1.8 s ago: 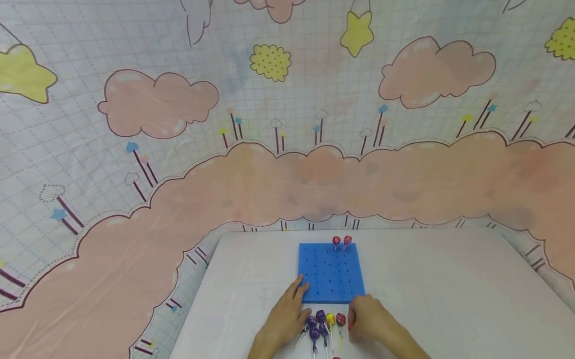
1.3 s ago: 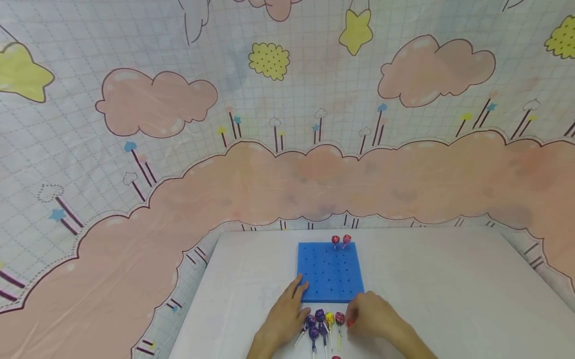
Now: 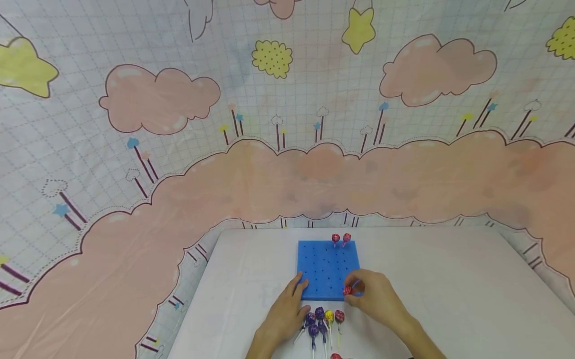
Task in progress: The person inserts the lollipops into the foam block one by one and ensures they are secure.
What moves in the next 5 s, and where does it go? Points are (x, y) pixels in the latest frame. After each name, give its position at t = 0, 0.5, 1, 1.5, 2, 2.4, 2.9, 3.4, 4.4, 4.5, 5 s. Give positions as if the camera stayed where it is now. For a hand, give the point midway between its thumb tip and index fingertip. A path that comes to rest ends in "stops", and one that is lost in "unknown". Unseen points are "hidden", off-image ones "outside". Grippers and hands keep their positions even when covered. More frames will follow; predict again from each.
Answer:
red lollipop: (348, 290) (347, 280) (349, 273) (351, 268) (353, 260) (354, 255) (354, 250) (354, 249) (350, 244) stops
right hand: (338, 294) (337, 282) (340, 275) (341, 269) (344, 262) (346, 257) (345, 251) (345, 249) (342, 243) stops

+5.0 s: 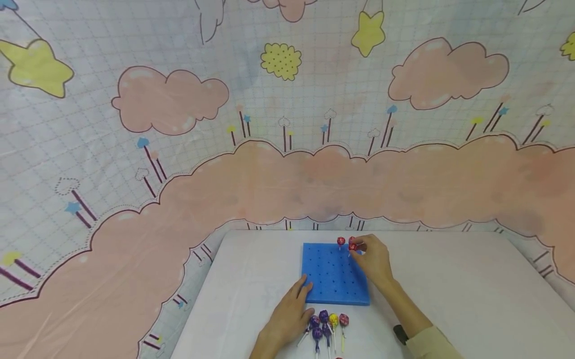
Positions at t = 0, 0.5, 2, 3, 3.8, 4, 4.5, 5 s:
red lollipop: (344, 319) (344, 319) (344, 319) (344, 319) (343, 316) (344, 314) (344, 309) (343, 297)
right hand: (345, 247) (343, 248) (334, 291) (336, 315) (335, 319) (334, 319) (336, 314) (335, 300)

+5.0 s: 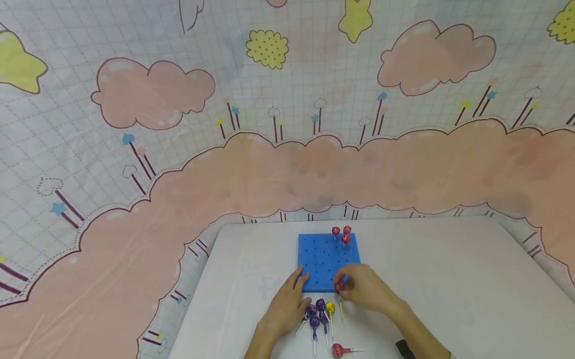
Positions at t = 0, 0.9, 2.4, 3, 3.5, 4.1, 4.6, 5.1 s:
red lollipop: (339, 287) (339, 270) (343, 248) (343, 243) (341, 239) (339, 237) stops
right hand: (330, 290) (330, 274) (335, 249) (335, 244) (333, 240) (332, 237) stops

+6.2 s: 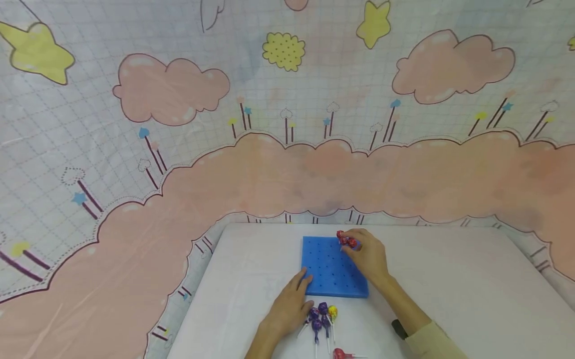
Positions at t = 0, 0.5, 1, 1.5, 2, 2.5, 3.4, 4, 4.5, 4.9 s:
right hand: (336, 241) (335, 249) (335, 274) (331, 314) (331, 328) (331, 339) (328, 349) outside (325, 358) (327, 350)

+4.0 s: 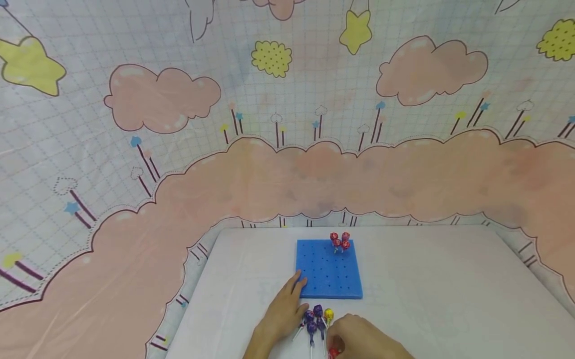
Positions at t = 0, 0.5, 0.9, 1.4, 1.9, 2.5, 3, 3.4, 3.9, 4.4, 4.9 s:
red lollipop: (333, 353) (334, 349) (336, 345) (336, 333) (337, 320) (339, 295) (342, 271) (344, 257) (345, 252) stops
right hand: (320, 358) (319, 358) (322, 350) (327, 336) (328, 323) (329, 299) (334, 274) (336, 259) (338, 253) stops

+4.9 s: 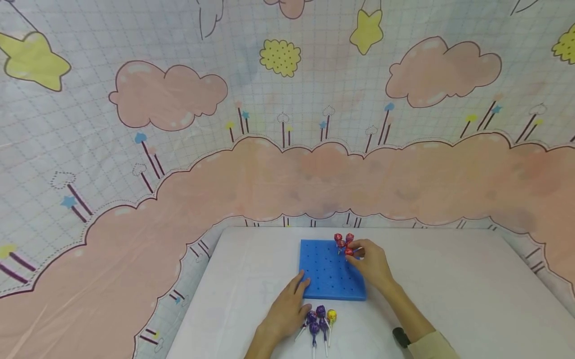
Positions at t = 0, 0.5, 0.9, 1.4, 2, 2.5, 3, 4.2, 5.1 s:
purple lollipop: (312, 317) (312, 317) (312, 317) (312, 317) (312, 317) (312, 317) (312, 317) (308, 294) (304, 263)
right hand: (341, 252) (341, 253) (347, 257) (350, 275) (351, 293) stops

